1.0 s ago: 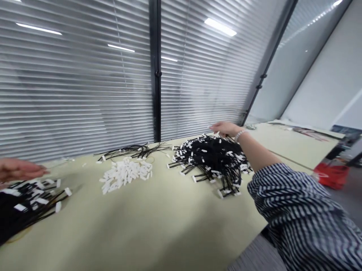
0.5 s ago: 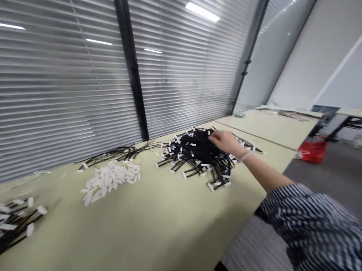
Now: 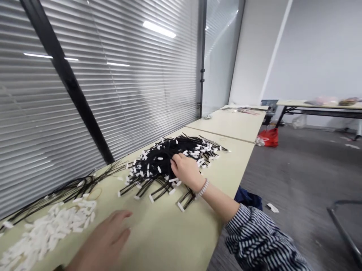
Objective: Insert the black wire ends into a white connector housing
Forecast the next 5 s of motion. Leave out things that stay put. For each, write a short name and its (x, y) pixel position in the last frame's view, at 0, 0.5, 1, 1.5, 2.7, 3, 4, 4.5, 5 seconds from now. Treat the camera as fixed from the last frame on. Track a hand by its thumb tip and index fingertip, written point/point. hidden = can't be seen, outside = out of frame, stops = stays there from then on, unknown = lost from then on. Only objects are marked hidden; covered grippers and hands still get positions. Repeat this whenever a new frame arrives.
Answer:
black wire bundle with white connector: hidden hidden hidden hidden outside (8, 249) (42, 212) (33, 217) (34, 215)
left hand: (126, 225)/(131, 214) (131, 224)/(137, 211) outside unknown
right hand: (171, 165)/(175, 161) (182, 200)/(177, 180) unknown

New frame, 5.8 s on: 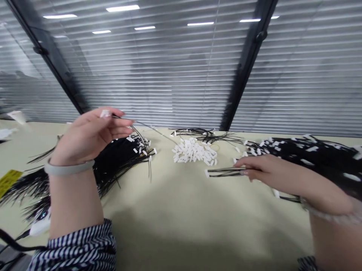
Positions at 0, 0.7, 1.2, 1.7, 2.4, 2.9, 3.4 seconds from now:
black wire bundle with white connector: (238, 157) (241, 170) (233, 154) (211, 167) (218, 208) (212, 211) (222, 239)
few thin black wires with white connector: (135, 125) (193, 120) (188, 132) stops
small white connector housing: hidden hidden hidden hidden (213, 160) (207, 161) (199, 203)
left hand: (115, 115)/(125, 116) (182, 112)/(181, 113) (166, 119)/(166, 119) (188, 160)/(187, 165) (190, 199)/(189, 193) (188, 200)/(188, 195) (195, 223)/(194, 224)

